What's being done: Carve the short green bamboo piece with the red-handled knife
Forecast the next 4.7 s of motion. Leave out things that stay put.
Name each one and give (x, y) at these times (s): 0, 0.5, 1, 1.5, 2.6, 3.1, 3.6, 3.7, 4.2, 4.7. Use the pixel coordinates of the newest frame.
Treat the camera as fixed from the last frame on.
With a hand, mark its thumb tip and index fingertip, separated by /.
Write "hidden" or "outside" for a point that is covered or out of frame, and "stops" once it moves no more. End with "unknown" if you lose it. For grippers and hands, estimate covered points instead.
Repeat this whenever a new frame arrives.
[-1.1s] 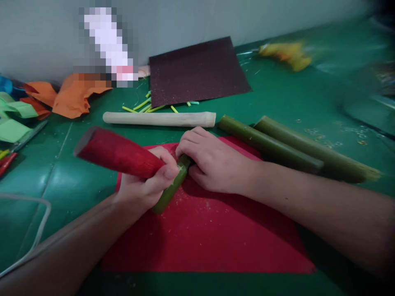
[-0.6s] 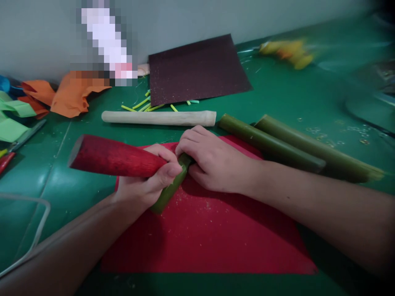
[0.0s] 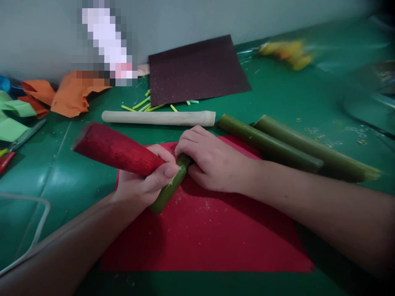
red-handled knife: (122, 152) (126, 146) (122, 152) (124, 145) (124, 156) (128, 141) (123, 153) (124, 149) (124, 154) (124, 147)
left hand: (179, 166)/(174, 172) (172, 165)/(169, 183) (181, 161)/(176, 171) (175, 164)/(174, 172) (178, 160)/(178, 166) (170, 155)/(169, 177) (180, 162)/(177, 169) (174, 161)/(174, 174) (182, 162)/(177, 168) (180, 155)/(176, 168)

